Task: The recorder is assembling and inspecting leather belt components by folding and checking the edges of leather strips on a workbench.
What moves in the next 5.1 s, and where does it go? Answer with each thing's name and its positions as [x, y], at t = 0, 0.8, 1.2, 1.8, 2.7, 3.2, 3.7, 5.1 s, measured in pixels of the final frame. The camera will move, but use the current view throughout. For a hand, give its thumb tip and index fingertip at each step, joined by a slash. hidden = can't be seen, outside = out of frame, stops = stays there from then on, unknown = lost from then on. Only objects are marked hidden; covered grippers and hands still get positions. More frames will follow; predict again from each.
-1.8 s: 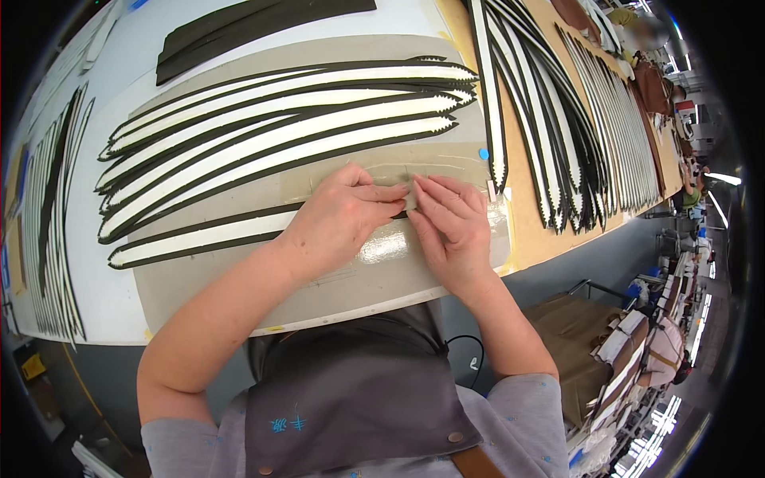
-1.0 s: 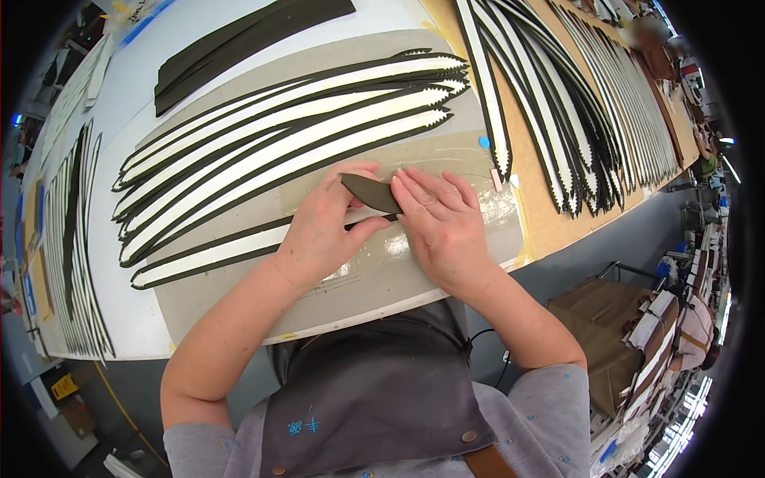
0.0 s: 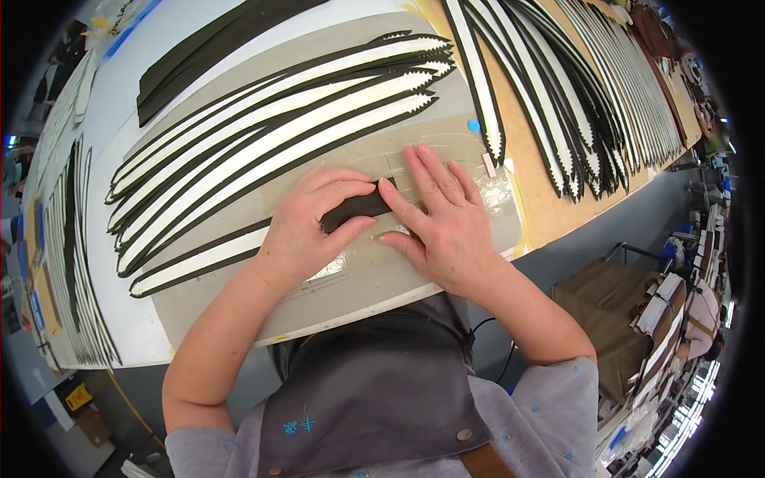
dark leather strap with white lining: [261, 237] [244, 242] [248, 242] [249, 241] [254, 240] [242, 242] [251, 242] [245, 237]
left hand: [364, 223]/[371, 190] [330, 229]/[336, 207] [328, 229]/[338, 213] [321, 235]/[335, 213] [311, 233]/[321, 214] [325, 234]/[330, 215] [327, 252]/[328, 225] [329, 220]/[326, 221]
right hand: [389, 239]/[386, 187] [395, 232]/[387, 180] [382, 245]/[375, 191] [376, 259]/[365, 199] [392, 257]/[381, 220] [363, 246]/[339, 207] [371, 252]/[343, 210] [404, 190]/[397, 182]

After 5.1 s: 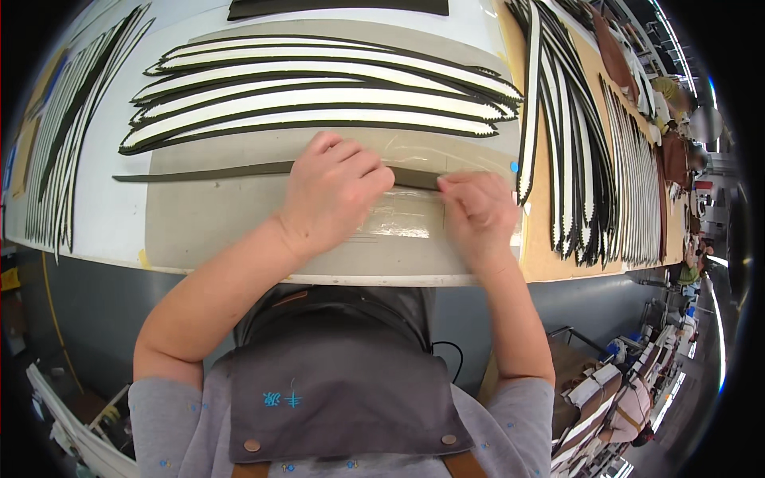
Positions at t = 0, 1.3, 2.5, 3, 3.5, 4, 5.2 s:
left hand: [374, 188]/[373, 188] [344, 202]/[355, 185] [330, 196]/[346, 181] [321, 206]/[351, 183] [334, 211]/[358, 185] [332, 211]/[356, 186] [356, 211]/[371, 181]
right hand: [441, 193]/[441, 183] [433, 226]/[433, 198] [423, 230]/[426, 198] [430, 227]/[435, 199] [448, 224]/[447, 193] [531, 210]/[534, 203] [386, 157]/[393, 161]

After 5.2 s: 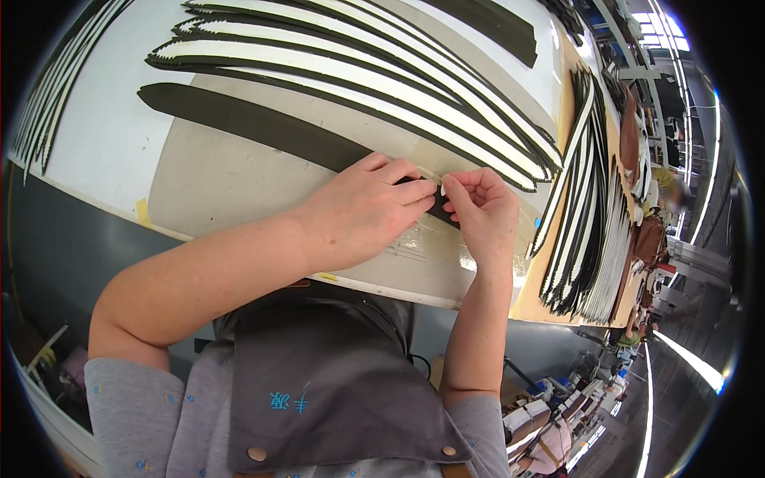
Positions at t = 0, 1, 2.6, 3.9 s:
dark leather strap with white lining: [329, 148] [319, 144] [666, 191] [410, 198]
right hand: [447, 178]/[449, 183] [440, 210]/[445, 209] [531, 229]/[563, 204] [466, 254]/[491, 224]

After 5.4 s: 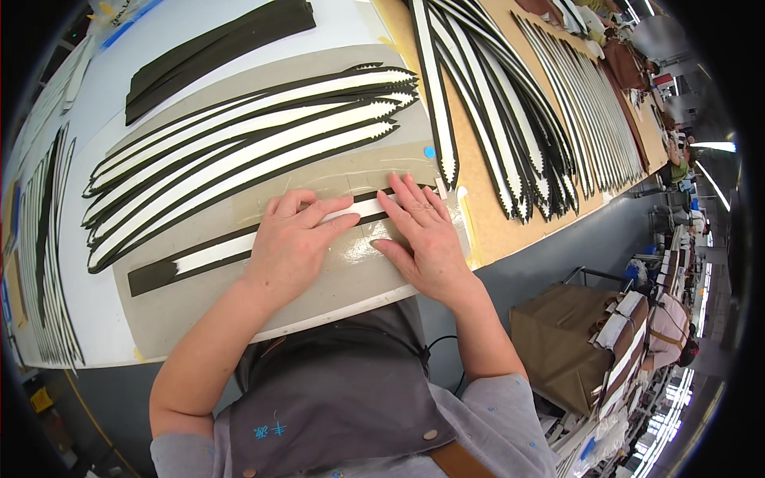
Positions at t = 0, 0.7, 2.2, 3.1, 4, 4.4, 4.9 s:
dark leather strap with white lining: [281, 233] [269, 235] [237, 245] [243, 242] [233, 248] stops
left hand: [323, 238]/[351, 218] [328, 238]/[358, 219] [298, 248]/[301, 216] [293, 246]/[305, 227] [299, 244]/[312, 225] [298, 234]/[311, 215] [294, 247]/[313, 218]
right hand: [380, 243]/[381, 192] [413, 204]/[424, 177] unknown

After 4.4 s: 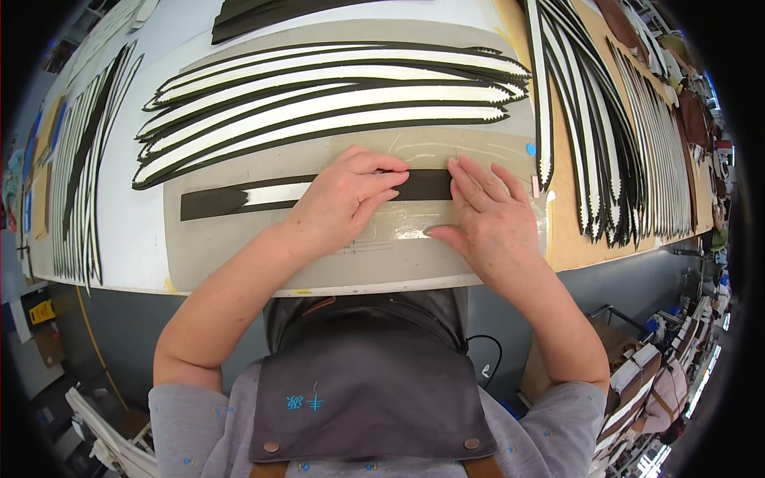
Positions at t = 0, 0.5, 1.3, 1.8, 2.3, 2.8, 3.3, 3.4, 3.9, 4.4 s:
left hand: [388, 194]/[406, 178] [379, 206]/[407, 182] [367, 231]/[380, 189] [389, 193]/[387, 178] [375, 208]/[385, 198] [369, 206]/[377, 196] [356, 206]/[366, 191] [358, 205]/[365, 190] [356, 208]/[371, 191] [341, 208]/[364, 189]
right hand: [439, 232]/[458, 186] [414, 231]/[418, 180] [447, 234]/[444, 175] [459, 197]/[448, 164] [450, 210]/[449, 193] [445, 221]/[442, 194] [444, 219]/[441, 195] [447, 219]/[444, 194] [452, 221]/[449, 196] [561, 197]/[565, 190]

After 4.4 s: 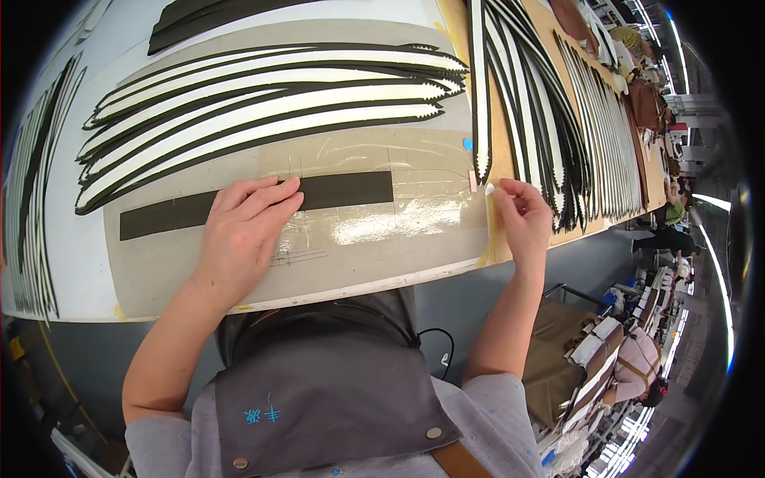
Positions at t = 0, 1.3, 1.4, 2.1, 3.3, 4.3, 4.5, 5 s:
dark leather strap with white lining: [253, 201] hidden hidden [238, 195] [268, 199] [254, 20] stops
right hand: [502, 188]/[506, 181] [334, 158]/[341, 155] [335, 155]/[342, 151] [330, 195]/[335, 192] [400, 191]/[412, 179] [356, 133]/[357, 96] [354, 118]/[356, 80] [350, 112]/[355, 91]

